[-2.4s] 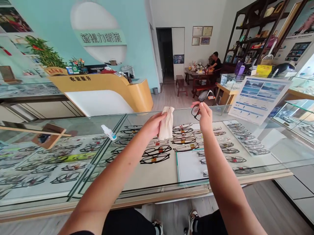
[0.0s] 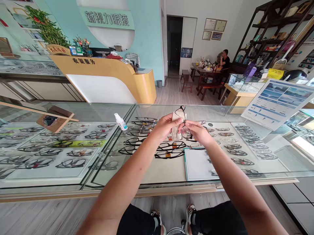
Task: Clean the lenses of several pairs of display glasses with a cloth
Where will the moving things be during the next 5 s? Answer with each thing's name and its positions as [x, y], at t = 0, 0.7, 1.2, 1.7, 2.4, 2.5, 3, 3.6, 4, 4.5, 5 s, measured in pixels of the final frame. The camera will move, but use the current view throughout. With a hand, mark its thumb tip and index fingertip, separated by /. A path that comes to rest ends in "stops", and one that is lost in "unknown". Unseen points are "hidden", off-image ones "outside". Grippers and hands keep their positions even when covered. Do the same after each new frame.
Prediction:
cream cleaning cloth: [177, 123] [176, 121] [178, 120] [180, 118] [176, 119] [176, 119] [175, 122] [179, 115] [176, 118] [180, 115] [174, 125]
left hand: [185, 119]/[181, 122] [185, 118]/[182, 117] [185, 118]/[181, 120] [187, 118]/[181, 121] [185, 115]/[178, 123] [183, 114]/[178, 122] [177, 109]/[176, 121] [184, 119]/[182, 116] [183, 114]/[179, 120] [182, 116]/[181, 115] [177, 110]/[175, 120]
right hand: [184, 123]/[180, 132] [184, 122]/[180, 132] [184, 122]/[180, 132] [184, 122]/[180, 131] [180, 126]/[177, 137] [179, 126]/[177, 138] [180, 125]/[177, 136] [184, 120]/[179, 130] [180, 124]/[177, 135] [185, 119]/[182, 131] [180, 125]/[177, 136]

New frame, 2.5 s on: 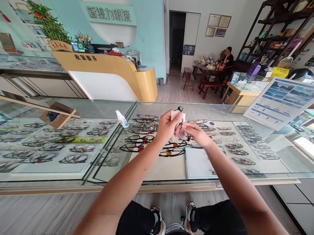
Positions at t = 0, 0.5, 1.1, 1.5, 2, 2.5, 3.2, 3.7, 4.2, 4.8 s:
black-framed glasses: [182, 122] [181, 122] [184, 120] [182, 121] [186, 119] [180, 122] [181, 122] [195, 111] stops
cream cleaning cloth: [178, 117] [176, 120] [180, 113] [177, 116] [181, 113] [175, 123] [176, 120] [181, 121] stops
left hand: [185, 112]/[179, 121] [178, 107]/[177, 119] [185, 117]/[183, 115] [185, 112]/[180, 118] [183, 115]/[183, 113] [179, 108]/[176, 119] [181, 110]/[179, 117] [177, 105]/[185, 111] [178, 107]/[186, 112] [180, 110]/[178, 113]
right hand: [181, 125]/[178, 136] [182, 123]/[178, 134] [185, 118]/[180, 128] [181, 122]/[178, 133] [187, 118]/[183, 129] [181, 123]/[178, 134] [179, 124]/[176, 135] [196, 111]/[188, 119] [196, 111]/[188, 116] [196, 111]/[187, 116]

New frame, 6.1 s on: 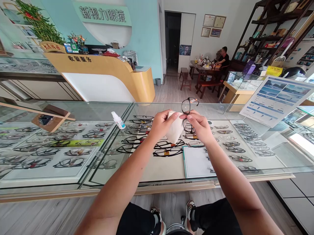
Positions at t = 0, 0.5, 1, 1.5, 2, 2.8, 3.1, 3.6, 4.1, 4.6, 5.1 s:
black-framed glasses: [188, 115] [195, 110] [179, 120] [180, 120] [180, 121] [180, 121] [181, 120] [180, 121] [183, 120] [189, 112] [187, 113]
cream cleaning cloth: [175, 127] [175, 124] [175, 114] [175, 119] [178, 118] [177, 117] [177, 116] [177, 118] [176, 118] [183, 126] [183, 130]
left hand: [181, 112]/[174, 121] [176, 107]/[167, 118] [175, 107]/[171, 114] [183, 115]/[173, 112] [183, 116]/[179, 120] [185, 117]/[180, 113] [185, 117]/[180, 115] [185, 117]/[179, 117] [171, 106]/[176, 111] [183, 114]/[185, 117] [186, 117]/[177, 128]
right hand: [188, 115]/[179, 120] [193, 112]/[185, 117] [178, 122]/[173, 129] [179, 121]/[175, 130] [179, 122]/[176, 132] [181, 121]/[176, 131] [181, 121]/[176, 130] [180, 122]/[176, 132] [185, 118]/[179, 127] [192, 113]/[181, 115] [189, 113]/[179, 115]

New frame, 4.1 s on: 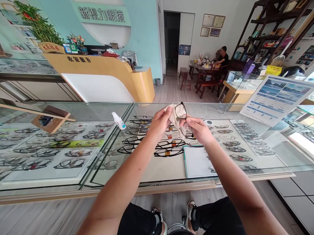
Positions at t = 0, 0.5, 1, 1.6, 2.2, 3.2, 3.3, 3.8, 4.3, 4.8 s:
black-framed glasses: [184, 119] [190, 112] [188, 113] stops
cream cleaning cloth: [177, 118] [184, 126] [184, 130] [184, 130] [185, 130] [183, 129] [183, 129] [187, 130] [184, 131] [184, 129]
left hand: [172, 106]/[177, 111] [183, 113]/[186, 117] [187, 117]/[177, 128] [191, 120]/[185, 126] [195, 129]/[192, 123] [189, 119]/[184, 127] [188, 117]/[183, 128] [187, 120]/[190, 126] [193, 126]/[191, 125] [186, 117]/[189, 122]
right hand: [187, 118]/[180, 127] [193, 112]/[182, 115] [190, 112]/[180, 115] [187, 116]/[177, 119] [192, 112]/[182, 114] [188, 116]/[175, 117] [188, 116]/[175, 118] [191, 112]/[181, 116] [191, 112]/[180, 114] [188, 114]/[177, 113]

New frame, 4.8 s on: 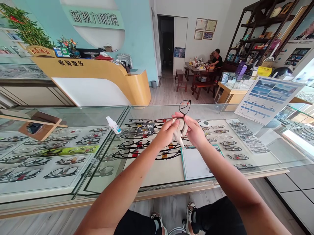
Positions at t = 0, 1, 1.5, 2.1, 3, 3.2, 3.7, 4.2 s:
black-framed glasses: [184, 116] [183, 116] [184, 117] [191, 112] [203, 109] [205, 109] stops
cream cleaning cloth: [180, 131] [177, 130] [180, 132] [177, 129] [53, 155] [62, 158] [66, 153] [66, 153]
left hand: [182, 120]/[185, 124] [187, 123]/[183, 124] [182, 118]/[184, 124] [172, 111]/[174, 120] [79, 123]/[63, 130] [87, 132]/[75, 136] [128, 116]/[130, 115] [194, 144]/[193, 134]
right hand: [183, 116]/[173, 116] [182, 117]/[172, 116] [184, 117]/[172, 117] [192, 112]/[185, 111] [204, 107]/[202, 109] [206, 108]/[205, 110] [207, 106]/[204, 107] [206, 106]/[203, 108]

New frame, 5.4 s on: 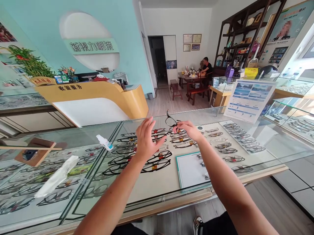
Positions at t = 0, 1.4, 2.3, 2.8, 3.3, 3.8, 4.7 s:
black-framed glasses: [173, 124] [160, 127] [161, 126] [157, 121] [154, 118] [155, 119] [157, 120]
left hand: [165, 135]/[157, 120] [157, 130]/[142, 123] [157, 132]/[144, 122] [150, 127]/[140, 120] [150, 127]/[135, 118] [146, 131]/[132, 117] [150, 129]/[136, 118]
right hand: [177, 126]/[175, 133] [168, 131]/[174, 120] [170, 129]/[175, 119] [167, 125]/[170, 114] [165, 124]/[168, 109] [166, 125]/[171, 107] [168, 125]/[171, 111]

